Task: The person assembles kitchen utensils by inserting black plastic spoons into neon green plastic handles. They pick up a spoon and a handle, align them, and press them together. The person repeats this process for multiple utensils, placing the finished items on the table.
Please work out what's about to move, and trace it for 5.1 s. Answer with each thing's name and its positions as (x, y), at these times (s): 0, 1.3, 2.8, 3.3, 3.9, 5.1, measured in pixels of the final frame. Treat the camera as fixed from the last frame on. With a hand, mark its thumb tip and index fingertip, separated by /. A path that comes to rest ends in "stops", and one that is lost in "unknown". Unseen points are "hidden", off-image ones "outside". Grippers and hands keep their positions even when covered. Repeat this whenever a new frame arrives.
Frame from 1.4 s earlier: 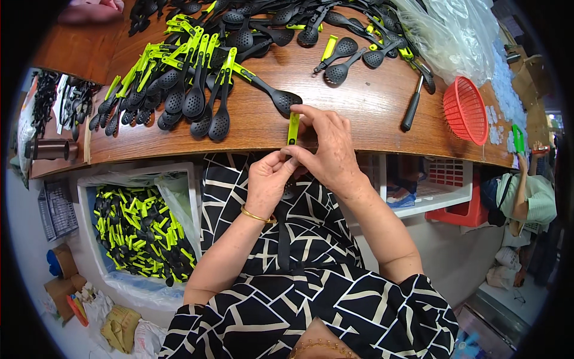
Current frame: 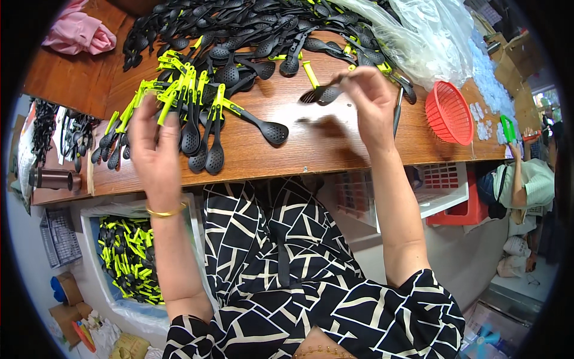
black slotted spoon with green handle: (161, 121) (176, 139) stops
black slotted spoon: (319, 92) (274, 158) (267, 187) (269, 153) (237, 106) (238, 117)
neon green plastic handle: (310, 74) (293, 136) (279, 155) (288, 101) (218, 72) (224, 77)
black slotted spoon: (333, 92) (333, 92) (333, 92) (333, 92) (333, 92) (306, 77)
neon green plastic handle: hidden hidden hidden hidden (359, 81) (349, 112)
left hand: (178, 118)/(157, 92) (283, 155)/(285, 139) (271, 184)/(274, 172) (275, 134)/(280, 129) (228, 100)/(201, 84) (297, 82)/(294, 71)
right hand: (344, 85)/(347, 76) (306, 132)/(300, 125) (337, 124)/(334, 104) (342, 77)/(342, 70) (363, 99)/(367, 94) (352, 117)/(348, 110)

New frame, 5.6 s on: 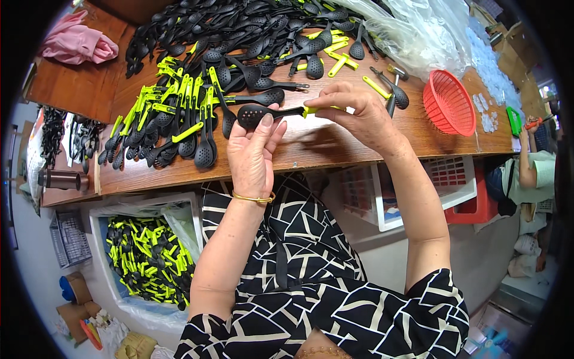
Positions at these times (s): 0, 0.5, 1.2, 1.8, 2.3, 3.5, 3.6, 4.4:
black slotted spoon: (265, 115) (269, 118) (281, 171) (281, 179) (284, 195) (155, 142) stops
neon green plastic handle: (316, 109) (320, 115) (315, 153) (291, 151) (288, 159) (181, 118) stops
black slotted spoon: (395, 92) (395, 92) (395, 92) (395, 92) (395, 92) (358, 82) (361, 84) (296, 122)
left hand: (269, 117)/(265, 107) (274, 121)/(270, 110) (239, 167)/(281, 152) (291, 179)/(300, 177) (289, 183)/(293, 174) (262, 129)/(270, 122) (245, 122)/(258, 114) (288, 123)/(300, 114)
right hand: (322, 116)/(309, 104) (326, 120)/(316, 109) (324, 153)/(315, 144) (291, 174)/(293, 158) (293, 161)/(294, 111) (370, 94)/(368, 77) (361, 95)/(364, 77) (307, 132)/(303, 112)

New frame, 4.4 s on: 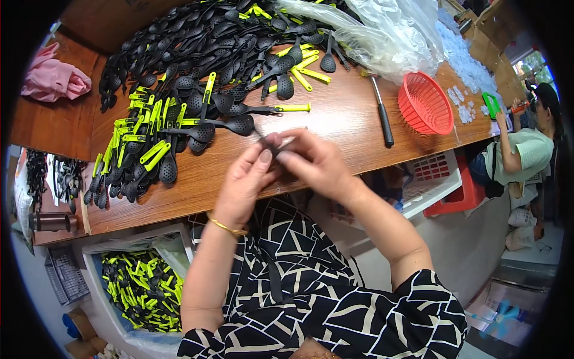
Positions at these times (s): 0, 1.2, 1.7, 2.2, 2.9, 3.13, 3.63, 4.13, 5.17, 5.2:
black slotted spoon: (272, 148) (276, 151) (271, 165) (281, 157) (284, 160) (283, 163) (281, 216) (273, 208) (184, 154) (184, 154)
neon green plastic handle: (294, 108) (300, 118) (286, 137) (296, 135) (303, 138) (299, 139) (283, 205) (271, 181) (168, 114) (168, 114)
left hand: (265, 150)/(275, 138) (280, 161)/(281, 143) (279, 164)/(282, 147) (280, 167)/(287, 149) (284, 169)/(292, 152) (285, 170)/(291, 153) (280, 217)/(284, 208) (277, 203)/(280, 199) (274, 135)/(271, 124) (277, 130)/(273, 119)
right hand: (284, 157)/(278, 137) (298, 125)/(296, 104) (287, 141)/(286, 129) (299, 140)/(297, 135) (300, 145)/(300, 139) (296, 148)/(297, 140) (293, 199)/(288, 194) (272, 200)/(268, 152) (299, 143)/(293, 131) (293, 156)/(285, 146)

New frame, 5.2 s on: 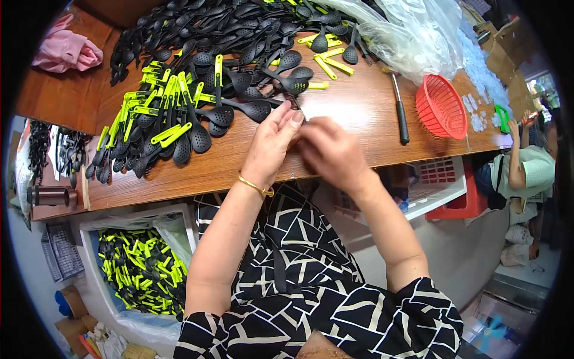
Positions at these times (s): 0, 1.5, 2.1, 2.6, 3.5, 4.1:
black slotted spoon: (299, 117) (298, 138) (302, 144) (306, 155) (306, 158) (304, 167)
neon green plastic handle: (312, 86) (340, 133) (349, 129) (338, 134) (335, 139) (332, 142)
left hand: (296, 114)/(291, 104) (298, 150)/(300, 130) (304, 155)/(307, 134) (306, 163)/(312, 145) (305, 166)/(313, 149) (305, 176)/(312, 155)
right hand: (310, 143)/(304, 131) (324, 130)/(322, 112) (328, 131)/(330, 115) (325, 144)/(327, 129) (323, 151)/(326, 134) (316, 156)/(317, 139)

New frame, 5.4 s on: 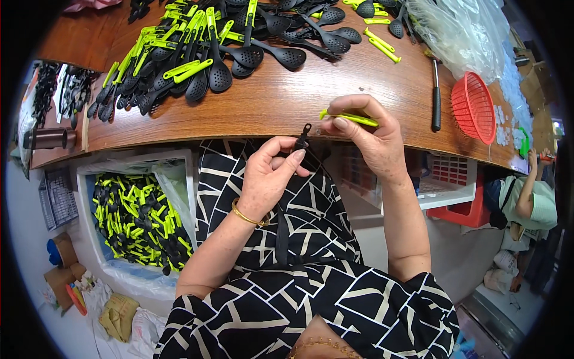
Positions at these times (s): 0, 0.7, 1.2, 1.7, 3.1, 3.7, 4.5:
black slotted spoon: (300, 144) (299, 153) (296, 173) (281, 153) (285, 134) (284, 145) (285, 153)
neon green plastic handle: (351, 118) (326, 125) (308, 136) (286, 123) (306, 106) (299, 127) (303, 127)
left hand: (301, 155)/(305, 144) (307, 157)/(311, 144) (294, 171)/(308, 168) (286, 151)/(290, 150) (288, 138)/(290, 121) (289, 145)/(292, 129) (286, 156)/(291, 144)
right hand: (338, 121)/(333, 106) (316, 138)/(321, 118) (302, 154)/(292, 111) (285, 143)/(296, 133) (340, 104)/(336, 92) (314, 127)/(310, 115) (312, 133)/(309, 123)

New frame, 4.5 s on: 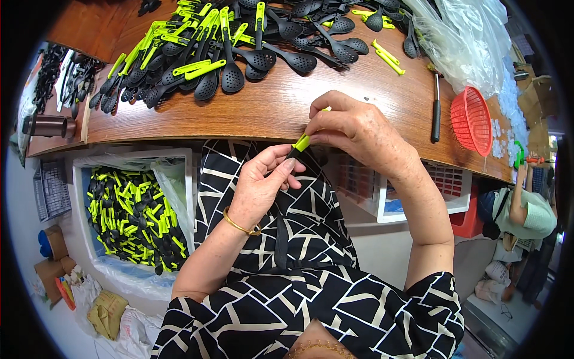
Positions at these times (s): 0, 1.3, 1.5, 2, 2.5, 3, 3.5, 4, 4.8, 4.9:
black slotted spoon: (290, 157) (291, 153) (292, 153) (292, 152) (284, 167) (281, 172) (277, 177) (262, 192) hidden hidden
neon green plastic handle: (309, 132) (306, 134) (306, 135) (316, 124) (307, 162) (297, 171) (308, 173) (279, 185) (168, 207) hidden
black slotted spoon: (339, 49) (339, 49) (339, 49) (339, 49) (339, 49) (339, 49) (339, 49) (339, 49) (361, 50) (360, 61)
left hand: (291, 160)/(295, 148) (294, 153)/(300, 146) (295, 154)/(301, 147) (302, 147)/(309, 152) (294, 171)/(294, 152) (286, 178)/(291, 167) (285, 181)/(286, 161) (273, 195)/(272, 179) (175, 217)/(170, 208) (175, 185)/(173, 178)
right hand: (319, 139)/(316, 129) (312, 131)/(312, 124) (311, 132)/(312, 124) (313, 137)/(318, 128) (310, 168)/(313, 154) (302, 178)/(305, 168) (313, 182)/(313, 168) (289, 190)/(289, 181) (368, 61)/(370, 54) (372, 81)/(370, 78)

